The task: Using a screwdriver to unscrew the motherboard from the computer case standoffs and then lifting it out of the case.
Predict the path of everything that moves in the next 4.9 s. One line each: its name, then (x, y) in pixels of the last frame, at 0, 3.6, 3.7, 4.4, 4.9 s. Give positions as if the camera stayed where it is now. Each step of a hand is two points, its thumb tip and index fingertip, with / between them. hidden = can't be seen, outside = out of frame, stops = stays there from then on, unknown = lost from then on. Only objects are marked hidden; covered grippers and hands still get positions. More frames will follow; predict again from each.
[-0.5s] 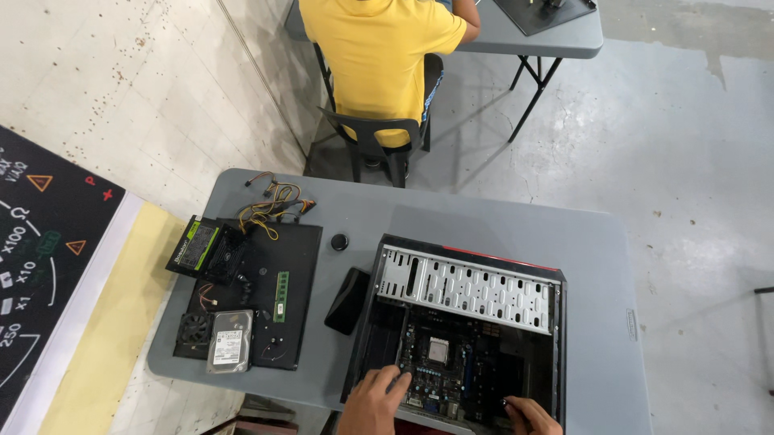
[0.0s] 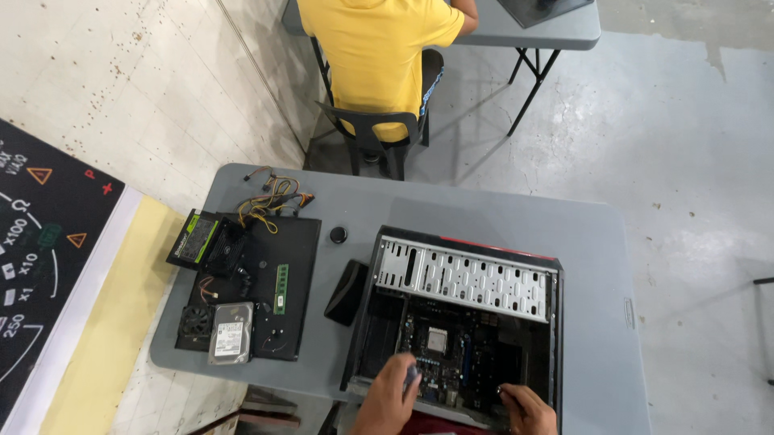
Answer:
dark-handled screwdriver: (410, 377) (376, 371) (375, 372) (368, 376) (399, 391)
left hand: (422, 385)/(419, 371) (390, 372)/(380, 360) (391, 375)/(381, 363) (388, 374)/(369, 368) (403, 408)/(409, 383)

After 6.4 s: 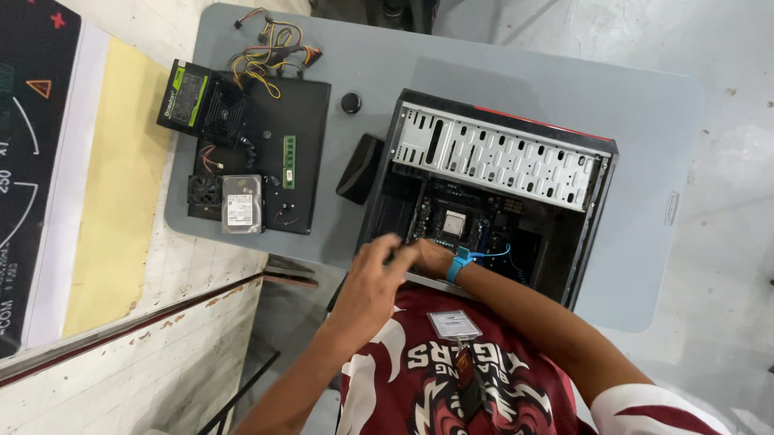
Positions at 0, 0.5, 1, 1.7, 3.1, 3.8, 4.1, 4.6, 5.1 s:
dark-handled screwdriver: (392, 255) (396, 253) (408, 272) hidden (403, 259) (403, 266) (406, 260) (418, 261) (389, 246)
left hand: (409, 281)/(412, 266) (408, 277)/(409, 252) (414, 285)/(425, 279) (423, 275)/(402, 277) (412, 274)/(416, 267) (416, 283)/(418, 266) (420, 290)/(400, 264) (404, 293)/(428, 272) (376, 263)/(392, 254)
right hand: (406, 269)/(410, 271) (407, 259)/(409, 264) (408, 272)/(410, 275) (410, 272)/(406, 270) (410, 262)/(407, 255) (403, 268)/(401, 262) (401, 268)/(405, 265) (408, 267)/(413, 272) (415, 267)/(410, 254)

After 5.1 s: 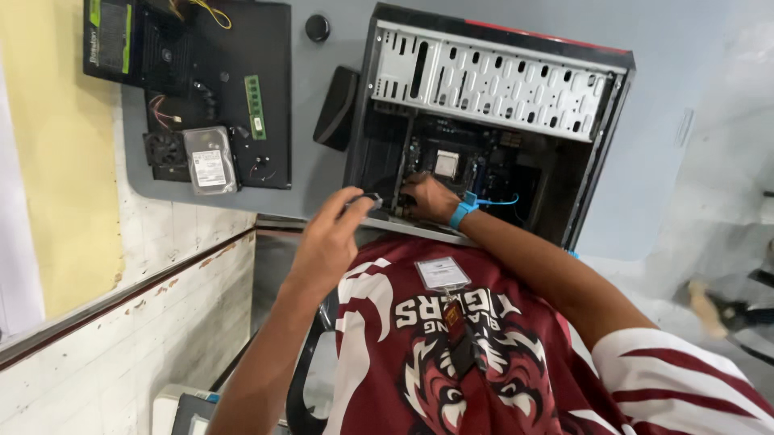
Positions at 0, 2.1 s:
dark-handled screwdriver: (369, 201) (360, 213)
left hand: (356, 221)/(373, 208) (331, 251)/(334, 222)
right hand: (404, 215)/(397, 201) (382, 214)/(378, 200)

